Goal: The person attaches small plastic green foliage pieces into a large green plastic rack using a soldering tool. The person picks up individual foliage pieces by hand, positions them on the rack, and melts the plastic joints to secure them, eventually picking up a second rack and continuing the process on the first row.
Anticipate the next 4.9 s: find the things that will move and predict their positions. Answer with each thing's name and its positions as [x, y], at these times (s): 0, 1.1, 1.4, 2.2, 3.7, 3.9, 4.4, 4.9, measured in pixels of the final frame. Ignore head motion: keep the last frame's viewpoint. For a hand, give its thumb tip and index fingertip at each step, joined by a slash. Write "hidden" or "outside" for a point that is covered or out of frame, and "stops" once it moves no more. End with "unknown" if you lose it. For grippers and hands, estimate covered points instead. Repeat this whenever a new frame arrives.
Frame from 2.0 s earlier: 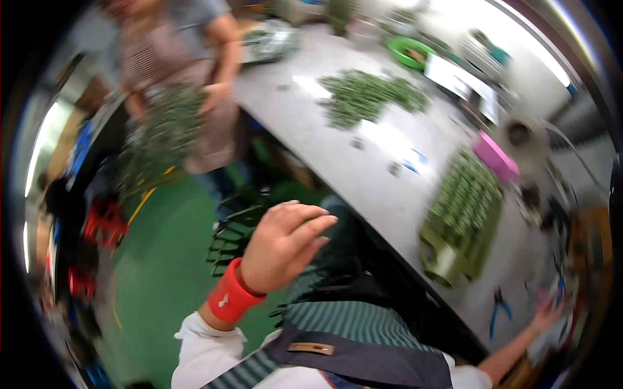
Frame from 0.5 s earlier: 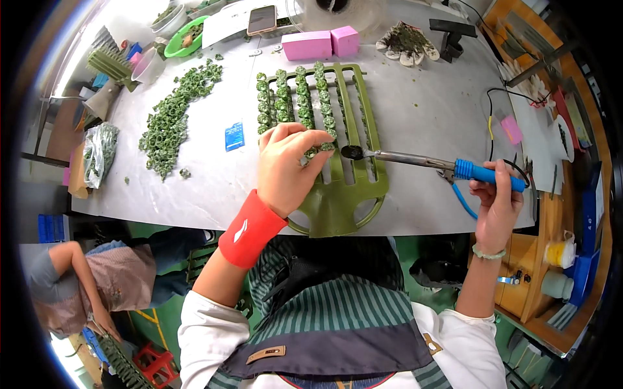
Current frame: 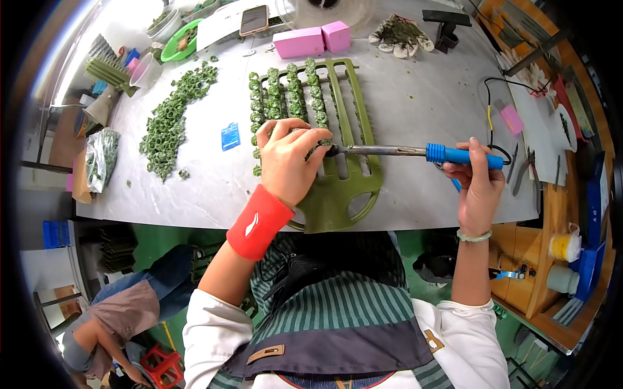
blue-handled soldering iron: [425, 152] [450, 163] [444, 163] [465, 163] [445, 94] [435, 83] [413, 72] [431, 77]
small green foliage piece: [183, 174] [242, 155] [309, 159] [325, 160] stops
small green foliage piece: hidden hidden hidden hidden [262, 70] [305, 57] [325, 58] [330, 58]
left hand: [324, 149]/[327, 137] [243, 161]/[242, 149] [313, 164]/[316, 148] [310, 164]/[311, 142] [261, 75]/[265, 69] [311, 66]/[314, 57] [328, 65]/[327, 57] [336, 60]/[330, 51]
right hand: [477, 143]/[463, 147] [507, 153]/[496, 155] [499, 150]/[489, 154] [519, 155]/[509, 157] [498, 95]/[488, 98] [483, 81]/[474, 85] [456, 68]/[447, 73] [479, 75]/[469, 78]

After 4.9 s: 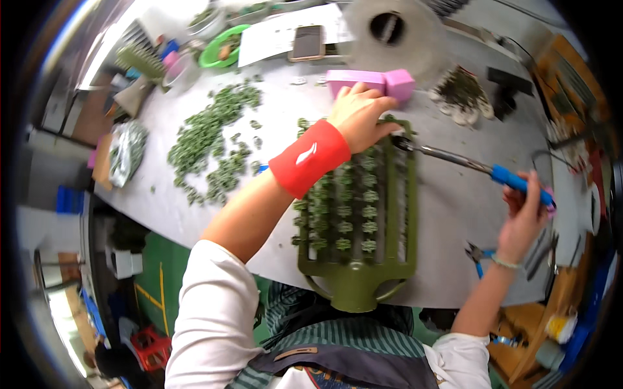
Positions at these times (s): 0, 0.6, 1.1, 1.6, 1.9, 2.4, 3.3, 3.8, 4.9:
blue-handled soldering iron: [489, 170] [488, 181] [481, 173] [471, 166] [491, 183] [491, 189] [476, 179] [491, 199] [475, 192]
small green foliage piece: hidden [266, 113] [380, 125] [385, 130] stops
small green foliage piece: hidden [264, 144] [264, 144] [264, 144] [264, 144] [271, 130] [385, 143] stops
small green foliage piece: hidden [253, 169] [253, 169] [253, 169] [253, 169] [253, 169] [253, 169] [253, 169] [380, 158]
left hand: [393, 121]/[388, 107] [269, 110]/[264, 110] [379, 133]/[385, 123] [384, 135]/[390, 124] [380, 120]/[381, 108] [276, 135]/[275, 121] [383, 148]/[386, 134] [251, 163]/[256, 147] [378, 161]/[382, 151]
right hand: [534, 177]/[523, 175] [535, 187]/[524, 186] [527, 179]/[515, 179] [516, 172]/[504, 173] [536, 190]/[526, 188] [539, 194]/[527, 194] [522, 183]/[511, 183] [541, 201]/[527, 201] [522, 196]/[513, 193]

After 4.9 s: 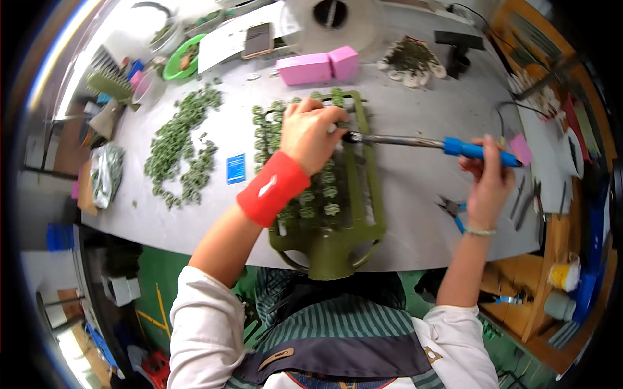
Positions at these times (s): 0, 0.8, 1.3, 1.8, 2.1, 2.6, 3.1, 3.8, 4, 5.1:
blue-handled soldering iron: [441, 145] [467, 160] [459, 159] [443, 153] [468, 168] [470, 170] [470, 169] [453, 168] [463, 175] [469, 186]
small green foliage piece: hidden [214, 113] [341, 136] [349, 137] stops
small green foliage piece: hidden hidden hidden hidden hidden [217, 139] [263, 133] [354, 151] stops
small green foliage piece: hidden hidden hidden hidden hidden hidden hidden [250, 160] [250, 160] [346, 167]
left hand: [342, 131]/[344, 120] [211, 112]/[217, 109] [341, 145]/[347, 133] [347, 144]/[350, 132] [347, 133]/[346, 118] [221, 135]/[215, 136] [265, 141]/[269, 130] [354, 159]/[357, 147] [352, 161]/[354, 147] [337, 178]/[348, 168]
right hand: [491, 141]/[481, 141] [519, 154]/[505, 157] [508, 155]/[499, 156] [493, 148]/[481, 151] [520, 163]/[507, 164] [521, 164]/[508, 167] [520, 166]/[510, 168] [502, 162]/[490, 164] [514, 168]/[502, 171] [521, 181]/[508, 183]

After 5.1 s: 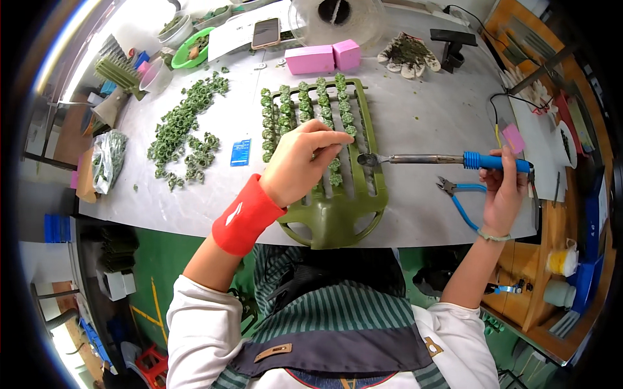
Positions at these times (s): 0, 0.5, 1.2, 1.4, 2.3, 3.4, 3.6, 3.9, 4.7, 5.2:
blue-handled soldering iron: [460, 159] [450, 155] [470, 168] [466, 168] [458, 168] [469, 178] [471, 176] [468, 177] [456, 173] [486, 170]
small green foliage piece: hidden hidden hidden [193, 166] [344, 159] [357, 160] stops
small green foliage piece: hidden hidden hidden hidden hidden [188, 175] [187, 170] [325, 174] [353, 175] [360, 176]
left hand: [337, 152]/[346, 142] [353, 150]/[357, 138] [278, 111]/[276, 103] [197, 171]/[193, 163] [345, 166]/[351, 153] [194, 174]/[188, 179] [194, 168]/[190, 165] [320, 183]/[329, 168] [349, 181]/[355, 169] [218, 152]/[209, 134]
right hand: [509, 150]/[498, 154] [497, 148]/[486, 151] [516, 157]/[507, 162] [513, 155]/[503, 159] [504, 158]/[497, 161] [515, 164]/[506, 168] [518, 166]/[507, 169] [516, 166]/[506, 170] [504, 162]/[495, 165] [531, 163]/[521, 166]

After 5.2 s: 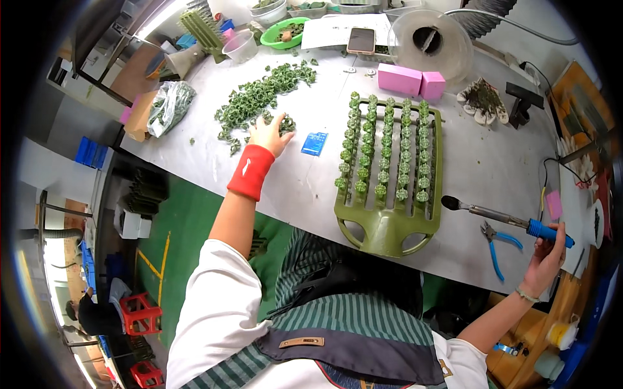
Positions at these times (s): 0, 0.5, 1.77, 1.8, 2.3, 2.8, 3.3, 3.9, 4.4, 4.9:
blue-handled soldering iron: [525, 225] [535, 206] [500, 148] [499, 147] [514, 170] [518, 175] [514, 165] [503, 157] [518, 174] [517, 176]
small green foliage piece: hidden [284, 106] [440, 108] stops
small green foliage piece: hidden hidden hidden hidden hidden [293, 93] [437, 115] [438, 118] stops
left hand: [286, 135]/[282, 116] [288, 111]/[286, 107] [436, 116]/[441, 108] [436, 117]/[441, 109] [374, 70]/[369, 67] [298, 96]/[300, 90] [427, 120]/[438, 112] [434, 125]/[440, 115] [427, 99]/[425, 91] [319, 95]/[319, 89]
right hand: [563, 228]/[554, 229] [570, 214]/[561, 213] [535, 158]/[525, 160] [534, 157]/[525, 158] [550, 176]/[542, 176] [554, 181]/[546, 180] [550, 172]/[540, 175] [537, 165]/[528, 166] [554, 180]/[544, 181] [554, 180]/[544, 181]

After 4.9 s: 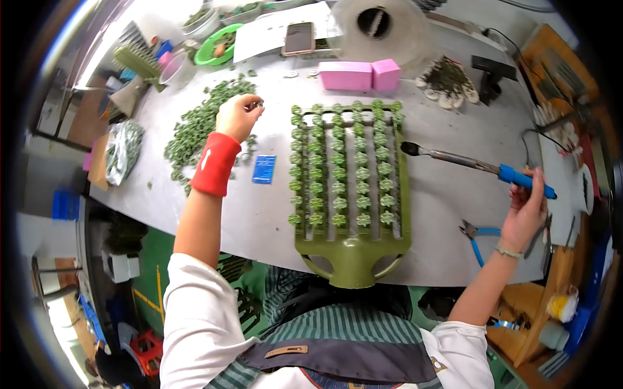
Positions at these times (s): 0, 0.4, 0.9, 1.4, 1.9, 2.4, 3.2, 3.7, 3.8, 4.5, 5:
blue-handled soldering iron: [496, 170] [489, 165] [485, 164] [495, 179] [497, 179] [480, 172] [499, 190] [502, 193] [503, 194] [497, 190] [483, 182]
small green foliage piece: [256, 105] [395, 127] [393, 127] [400, 130] stops
small green foliage piece: hidden hidden hidden hidden [360, 130] [401, 142] [402, 144] [402, 144] [402, 144] [402, 144] hidden
small green foliage piece: hidden hidden hidden hidden hidden hidden hidden [250, 116] [256, 115] [389, 154] [399, 152]
left hand: [263, 112]/[262, 104] [398, 134]/[401, 121] [392, 134]/[395, 123] [234, 140]/[235, 130] [358, 139]/[364, 126] [402, 148]/[406, 137] [248, 129]/[235, 133] [254, 119]/[255, 112] [261, 114]/[258, 110] [391, 164]/[396, 152] [401, 159]/[405, 148]
right hand: [540, 172]/[529, 173] [531, 169]/[520, 171] [527, 167]/[517, 168] [539, 180]/[528, 176] [540, 181]/[528, 183] [523, 175]/[510, 175] [544, 192]/[531, 191] [547, 197]/[534, 196] [548, 197]/[535, 197] [541, 192]/[529, 193] [526, 185]/[513, 186]

